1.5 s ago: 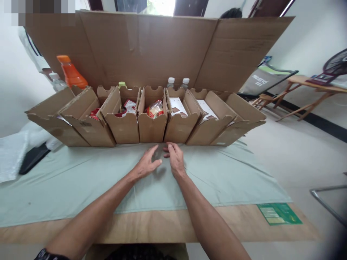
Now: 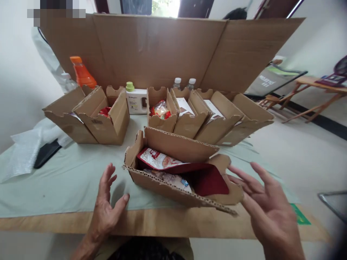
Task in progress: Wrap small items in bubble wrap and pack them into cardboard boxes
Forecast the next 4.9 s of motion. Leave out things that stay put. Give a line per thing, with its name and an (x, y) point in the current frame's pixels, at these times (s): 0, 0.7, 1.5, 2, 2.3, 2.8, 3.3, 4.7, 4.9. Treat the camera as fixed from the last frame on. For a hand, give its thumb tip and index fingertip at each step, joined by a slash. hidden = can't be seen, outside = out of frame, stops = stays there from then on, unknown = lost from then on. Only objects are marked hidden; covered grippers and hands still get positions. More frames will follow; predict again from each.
cardboard box with maroon and white pouches: (179, 172) (170, 141) (167, 141) stops
sheet of bubble wrap: (24, 152) (24, 152) (7, 148) (2, 145) (145, 202) (158, 195) (161, 226) (167, 189) (166, 191)
left hand: (123, 189)/(106, 166) (139, 160)/(138, 148) (37, 170)/(36, 161) (5, 179)/(9, 172) (116, 218)/(130, 215) (131, 197)/(129, 178) (127, 231)/(133, 204) (140, 185)/(135, 181) (139, 186)/(136, 189)
right hand: (235, 188)/(237, 167) (183, 163)/(183, 157) unknown

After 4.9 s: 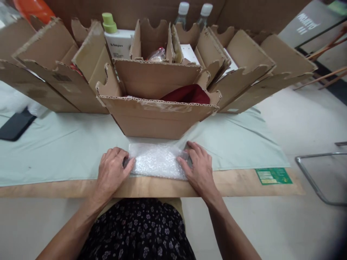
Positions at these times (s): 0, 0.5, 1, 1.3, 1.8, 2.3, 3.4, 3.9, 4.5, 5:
cardboard box with maroon and white pouches: (158, 103) (158, 103) (158, 103) (158, 103) (158, 103) (158, 103) (158, 103) (159, 93) (152, 90) (146, 85)
sheet of bubble wrap: (158, 160) (136, 172) (135, 171) (135, 162) (137, 164) (135, 170) (156, 184) (212, 67) (181, 103) (167, 120)
left hand: (131, 156)/(128, 159) (113, 146)/(114, 135) (122, 207)/(132, 198) (117, 188)/(115, 171) (118, 178)/(122, 171) (116, 184)/(120, 175) (145, 191)/(136, 158) (121, 110)/(119, 95) (120, 117)/(124, 110) (120, 117)/(123, 111)
right hand: (180, 155)/(182, 153) (150, 193)/(147, 173) (148, 193)/(143, 186) (146, 194)/(148, 162) (141, 180)/(138, 165) (139, 177)/(132, 172) (149, 192)/(144, 175) (201, 41)/(196, 12) unknown

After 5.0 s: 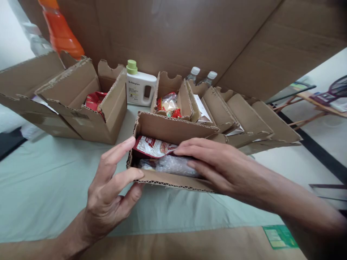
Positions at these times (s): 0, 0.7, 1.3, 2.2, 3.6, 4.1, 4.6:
cardboard box with maroon and white pouches: (176, 155) (177, 154) (170, 168) (98, 165) (137, 89) stops
cardboard box with red packets: (89, 101) (89, 101) (89, 101) (89, 101) (89, 101) (61, 147) (166, 221)
sheet of bubble wrap: (176, 166) (146, 95) stops
left hand: (136, 174)/(145, 175) (146, 180)/(132, 146) (117, 228)/(91, 182) (117, 256)/(84, 232) unknown
right hand: (187, 163)/(170, 157) (209, 190)/(206, 170) (186, 212)/(192, 190) (142, 150)/(143, 128) (104, 141)/(102, 113) (96, 179)/(91, 185) (225, 228)/(216, 190)

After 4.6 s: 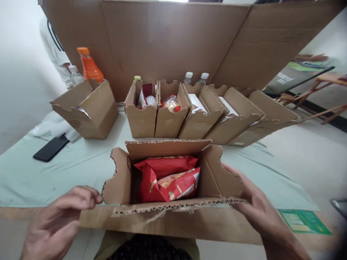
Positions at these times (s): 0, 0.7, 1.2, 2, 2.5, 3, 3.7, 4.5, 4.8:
cardboard box with red packets: (171, 181) (167, 139) (167, 139) (167, 139) (167, 139) (167, 139) (167, 139) (171, 135) (175, 143)
sheet of bubble wrap: hidden (52, 124) (54, 126) (154, 199) (149, 199) (152, 199) (161, 192) (168, 184) (168, 184)
left hand: (79, 222)/(86, 211) (135, 172)/(133, 153) (64, 126)/(63, 123) (143, 185)/(147, 185) (151, 197)/(150, 182) (142, 194)/(139, 177) (133, 184)/(131, 169) (136, 158)/(132, 150) (143, 171)/(140, 171)
right hand: (220, 188)/(214, 165) (192, 175)/(189, 167) (190, 181)/(187, 177) (166, 201)/(161, 193) (154, 208)/(155, 192) (193, 193)/(195, 181) (195, 195)/(193, 188) (198, 168)/(198, 157) (201, 170)/(200, 173)

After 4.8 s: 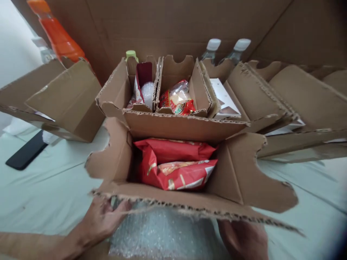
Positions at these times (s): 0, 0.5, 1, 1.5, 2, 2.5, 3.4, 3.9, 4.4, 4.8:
cardboard box with red packets: (176, 166) (176, 163) (176, 163) (176, 163) (176, 163) (176, 163) (176, 163) (176, 163) (176, 163) (167, 165)
sheet of bubble wrap: (163, 235) (160, 230) (152, 223) outside (122, 246) (124, 234) (125, 232) (126, 255) outside (138, 145)
left hand: (129, 197)/(126, 195) (138, 237)/(153, 225) (120, 218)/(121, 202) (119, 203)/(128, 184) outside outside/(106, 259) (104, 250)/(107, 232) outside/(118, 246) (111, 250)/(83, 203) (123, 194)/(132, 195)
right hand: (216, 205)/(212, 206) (173, 251)/(161, 234) (188, 218)/(185, 203) outside outside outside (137, 250)/(131, 241) outside/(137, 246) unknown

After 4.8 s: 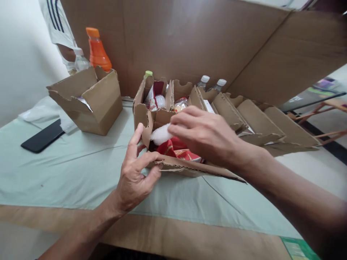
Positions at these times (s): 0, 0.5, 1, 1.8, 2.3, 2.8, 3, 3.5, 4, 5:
cardboard box with red packets: (182, 148) (178, 145) (185, 148) (152, 171) (83, 147) (95, 134) (105, 119) (119, 102) stops
cardboard box with white and purple packs: (89, 100) (89, 100) (89, 100) (89, 100) (89, 100) (89, 100) (89, 100) (89, 100) (82, 98) (112, 175)
sheet of bubble wrap: (163, 134) (163, 145) (164, 140) (164, 140) (164, 140) (164, 140) (164, 140) hidden hidden hidden
left hand: (156, 162)/(163, 161) (154, 164)/(159, 148) (161, 172)/(153, 147) (122, 211)/(113, 187) (94, 207)/(62, 182) (108, 192)/(86, 167) (122, 168)/(106, 143) (112, 182)/(116, 168) (79, 179)/(81, 169) (79, 200)/(71, 179)
right hand: (170, 133)/(173, 139) (179, 144)/(166, 142) (208, 180)/(208, 165) (179, 204)/(183, 183) (119, 144)/(132, 123) (125, 143)/(128, 132) (136, 140)/(136, 133) (130, 143)/(127, 140) (74, 104)/(73, 101) (147, 227)/(158, 181)

